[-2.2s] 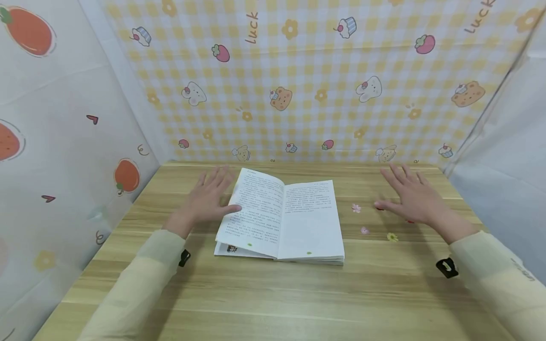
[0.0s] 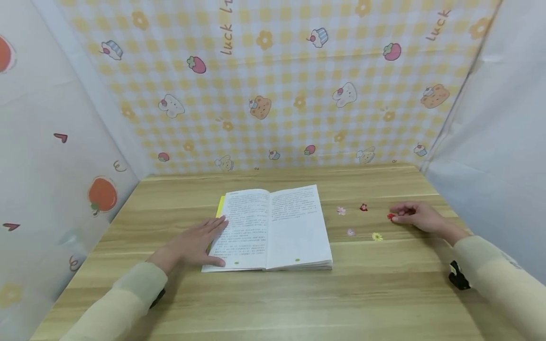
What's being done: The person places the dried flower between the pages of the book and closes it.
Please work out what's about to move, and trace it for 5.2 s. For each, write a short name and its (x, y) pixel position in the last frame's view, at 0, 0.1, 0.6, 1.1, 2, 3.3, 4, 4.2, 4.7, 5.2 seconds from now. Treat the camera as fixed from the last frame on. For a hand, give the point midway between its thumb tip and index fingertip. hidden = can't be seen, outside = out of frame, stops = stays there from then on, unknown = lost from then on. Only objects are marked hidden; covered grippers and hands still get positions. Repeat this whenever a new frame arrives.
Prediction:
bright red dried flower: (392, 217) (391, 217) (391, 216) (393, 217) (373, 208) (291, 217) (273, 234) stops
right hand: (391, 215) (391, 214) (389, 216) (391, 216) (371, 208) (290, 217) (272, 233) (270, 234) (270, 234) (286, 219)

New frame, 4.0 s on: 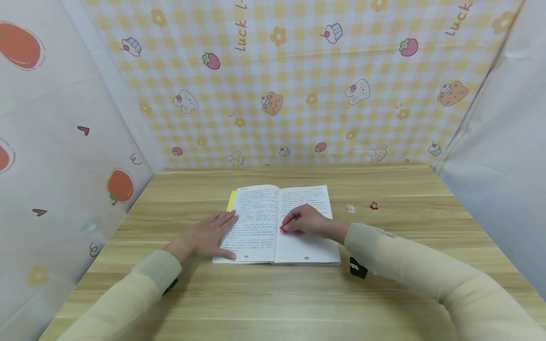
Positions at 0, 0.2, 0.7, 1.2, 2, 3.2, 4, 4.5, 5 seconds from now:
right hand: (282, 229) (280, 230) (280, 229) (296, 215) (316, 191) (317, 187) (320, 195) (294, 217) (273, 231)

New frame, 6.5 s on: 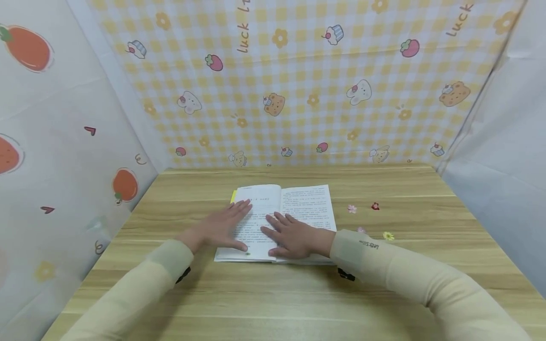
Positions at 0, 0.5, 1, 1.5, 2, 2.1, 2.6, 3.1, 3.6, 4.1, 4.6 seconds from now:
yellow dried flower: (389, 236) (389, 236) (389, 236) (389, 236) (389, 236) (389, 236) (389, 236) (387, 234) (387, 234) (388, 232) (374, 216)

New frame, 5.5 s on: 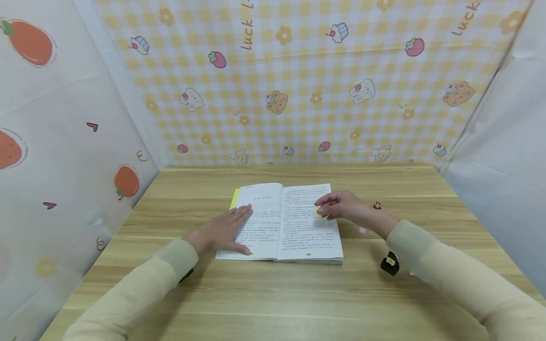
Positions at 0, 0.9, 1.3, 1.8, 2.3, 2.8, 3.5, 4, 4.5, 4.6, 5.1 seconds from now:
yellow dried flower: (320, 211) (288, 226) stops
right hand: (315, 209) (286, 226) (284, 227) (284, 226) (293, 215) (309, 197) (317, 193) (318, 192) (319, 183) (321, 181) (323, 189)

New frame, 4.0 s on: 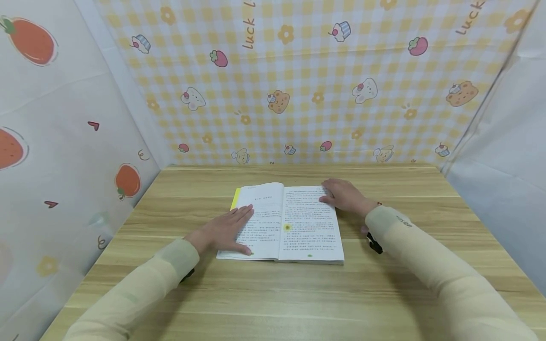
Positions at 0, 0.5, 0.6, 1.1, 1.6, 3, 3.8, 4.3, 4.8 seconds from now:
right hand: (319, 192) (321, 183) (322, 181) (325, 190) (309, 203) (270, 232) (266, 238) unknown

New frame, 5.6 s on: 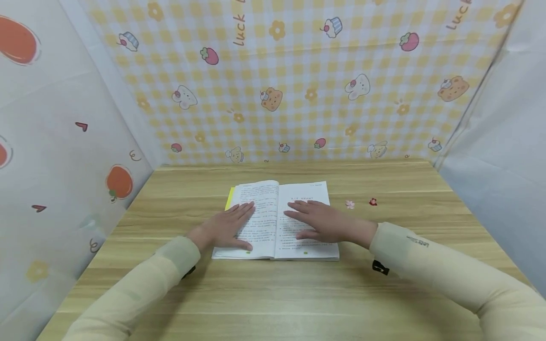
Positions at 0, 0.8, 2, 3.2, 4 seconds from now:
small pink dried flower: hidden hidden (359, 226) (353, 221) (310, 213)
right hand: (288, 226) (340, 217) (357, 227) (352, 221) (309, 215)

